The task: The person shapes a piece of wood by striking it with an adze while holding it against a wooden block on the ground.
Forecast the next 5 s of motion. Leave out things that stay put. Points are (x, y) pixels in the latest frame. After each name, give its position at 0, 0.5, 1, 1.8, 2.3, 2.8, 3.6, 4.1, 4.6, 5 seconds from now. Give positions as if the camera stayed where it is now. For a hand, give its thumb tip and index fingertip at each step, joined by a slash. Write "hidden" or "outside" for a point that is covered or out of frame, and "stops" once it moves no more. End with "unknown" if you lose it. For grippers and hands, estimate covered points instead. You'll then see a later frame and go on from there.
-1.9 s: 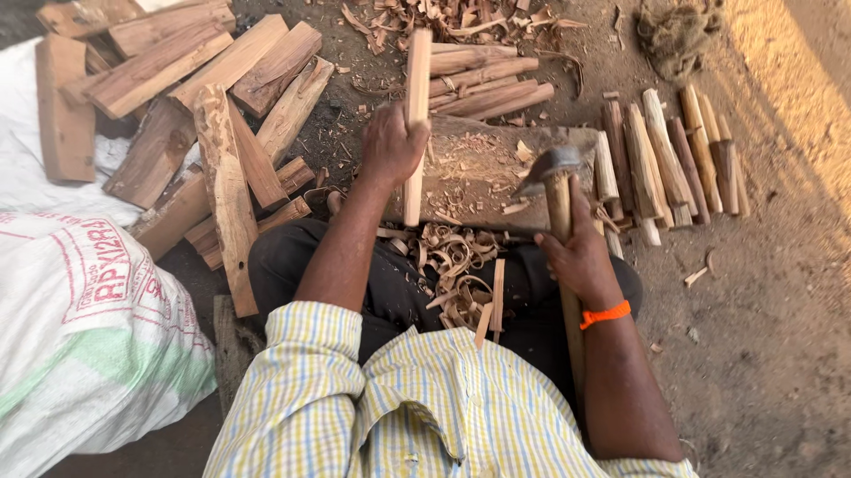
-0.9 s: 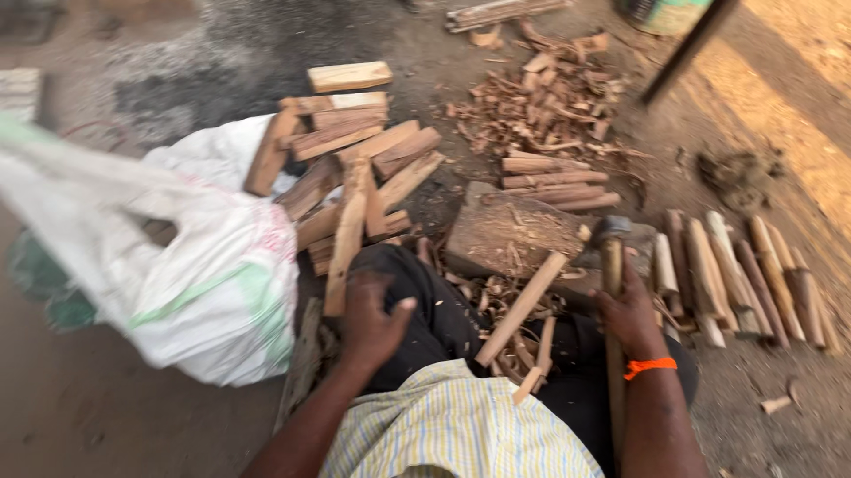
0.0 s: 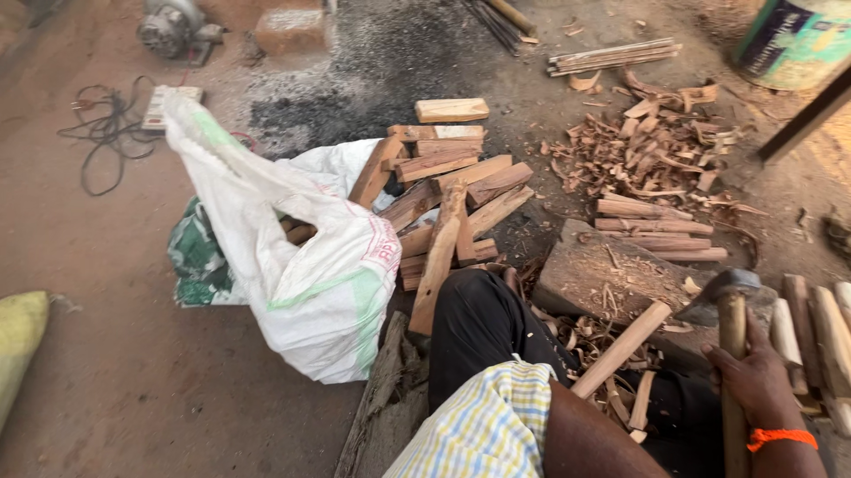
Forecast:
light wooden stick: (620, 351) (620, 351) (687, 359) hidden hidden (637, 292) (630, 203) (618, 188) stops
steel adze with wooden handle: (733, 358) (773, 369) (731, 344) (657, 328) (666, 339) (717, 393) (710, 291) (698, 249) (726, 226) (688, 251)
left hand: (686, 423)/(681, 406) (710, 443)/(702, 419) (666, 416)/(661, 370) unknown
right hand: (705, 348)/(745, 308) (744, 361)/(781, 321) (715, 345)/(752, 310) (646, 337)/(668, 295) (660, 343)/(685, 303) (692, 380)/(731, 355) (686, 315)/(723, 256) (677, 275)/(695, 214) (700, 259)/(727, 194) (671, 284)/(675, 225)

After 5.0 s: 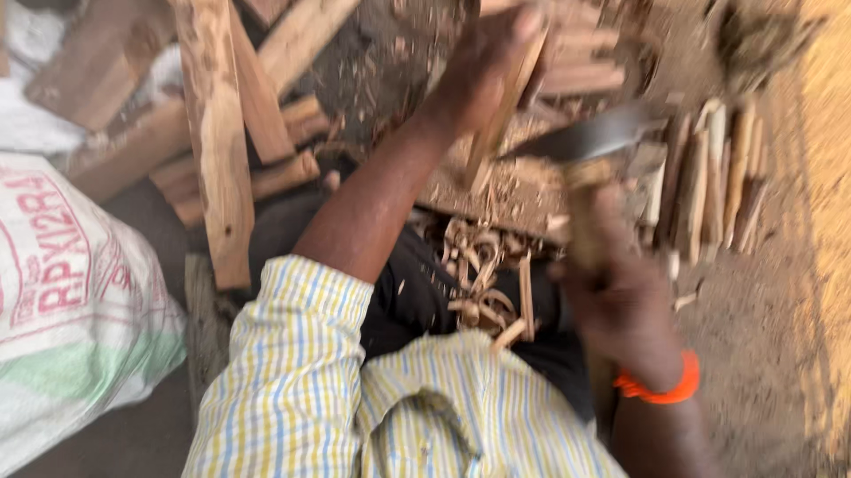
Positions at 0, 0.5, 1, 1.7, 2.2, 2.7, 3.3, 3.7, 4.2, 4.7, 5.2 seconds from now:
light wooden stick: (503, 104) (488, 106) (489, 104) (487, 105) (480, 99) (478, 99) (483, 104) (486, 104) (484, 105) (479, 103) (475, 93)
steel adze with wooden handle: (589, 236) (612, 241) (615, 242) (538, 238) (529, 247) (523, 246) (607, 238) (663, 243) (610, 237) (587, 246) (566, 243)
left hand: (514, 27)/(531, 62) (504, 28)/(522, 59) (500, 30)/(525, 54) (489, 34)/(516, 59) (477, 28)/(510, 63) (477, 22)/(508, 49) (490, 25)/(511, 65) (492, 19)/(521, 54) (493, 23)/(518, 62) (481, 22)/(515, 54) (467, 4)/(506, 46)
right hand: (552, 272)/(584, 193) (568, 263)/(621, 181) (568, 271)/(620, 195) (533, 271)/(555, 204) (522, 267)/(545, 199) (515, 273)/(536, 205) (587, 255)/(651, 165) (615, 267)/(709, 193) (578, 263)/(623, 177) (566, 272)/(593, 224) (550, 276)/(577, 202)

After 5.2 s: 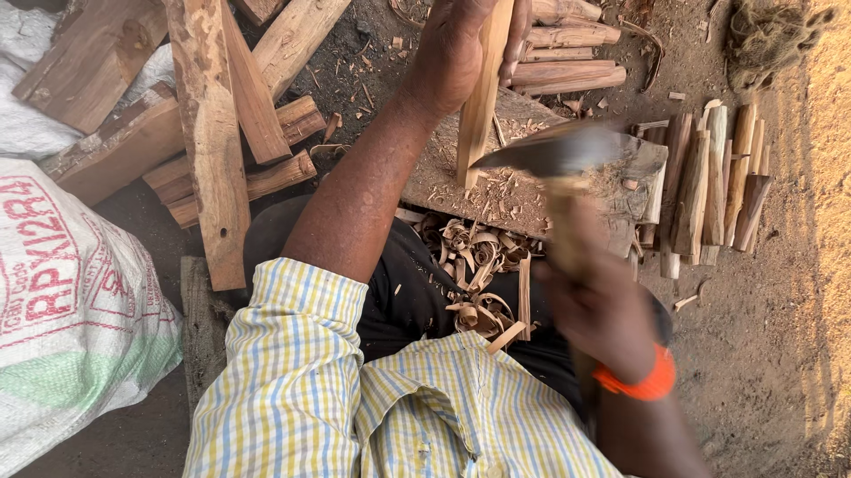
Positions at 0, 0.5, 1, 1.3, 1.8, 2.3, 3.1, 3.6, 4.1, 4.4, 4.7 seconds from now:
light wooden stick: (484, 82) (472, 73) (491, 94) (495, 100) (491, 91) (479, 85) (476, 81) (481, 98) (487, 99) (482, 95) (480, 95)
steel adze with wooden handle: (569, 239) (527, 235) (692, 235) (590, 223) (590, 213) (584, 218) (521, 245) (640, 238) (668, 235) (568, 220) (555, 226)
left hand: outside/(518, 35) outside/(502, 24) (518, 13)/(523, 48) (526, 11)/(537, 36) (522, 3)/(528, 36) outside/(515, 32) outside/(507, 26) (515, 11)/(519, 36) (526, 11)/(526, 43) (523, 4)/(530, 35) (516, 3)/(521, 33)
right hand: (551, 271)/(583, 198) (527, 261)/(543, 192) (629, 263)/(724, 169) (572, 244)/(622, 158) (565, 251)/(617, 172) (563, 248)/(613, 170) (509, 264)/(522, 195) (592, 267)/(653, 183) (609, 259)/(708, 174) (547, 255)/(587, 176) (546, 252)/(571, 186)

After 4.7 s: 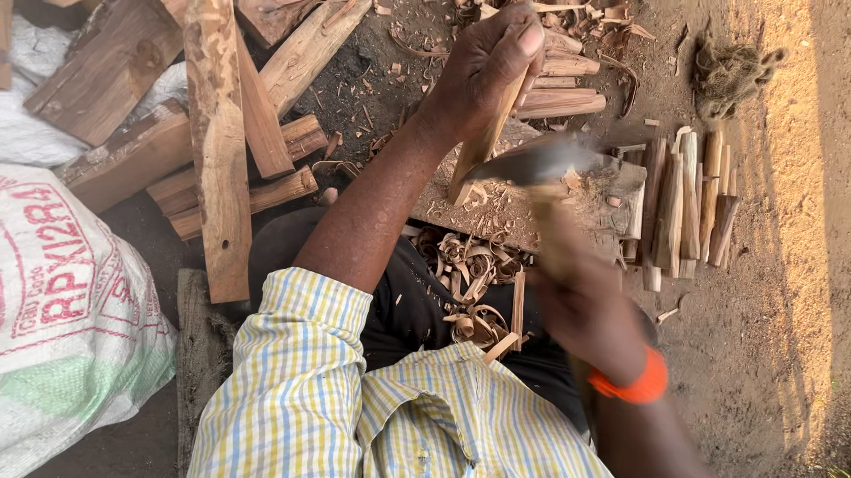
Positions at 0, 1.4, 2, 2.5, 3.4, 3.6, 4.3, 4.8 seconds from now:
light wooden stick: (488, 122) (472, 103) (494, 119) (500, 118) (484, 116) (490, 118) (500, 96) (478, 99)
steel adze with wooden handle: (556, 246) (574, 250) (639, 247) (670, 242) (602, 244) (578, 247) (548, 244) (539, 247)
left hand: (525, 42)/(526, 68) (481, 17)/(499, 22) (516, 42)/(530, 68) (528, 42)/(537, 78) (510, 29)/(532, 55) (511, 32)/(531, 61) (498, 20)/(524, 54) (484, 16)/(510, 57)
right hand: (546, 271)/(573, 209) (553, 274)/(594, 208) (599, 275)/(674, 199) (617, 282)/(700, 192) (564, 277)/(600, 200) (563, 275)/(617, 209) (533, 268)/(560, 196) (529, 277)/(554, 208)

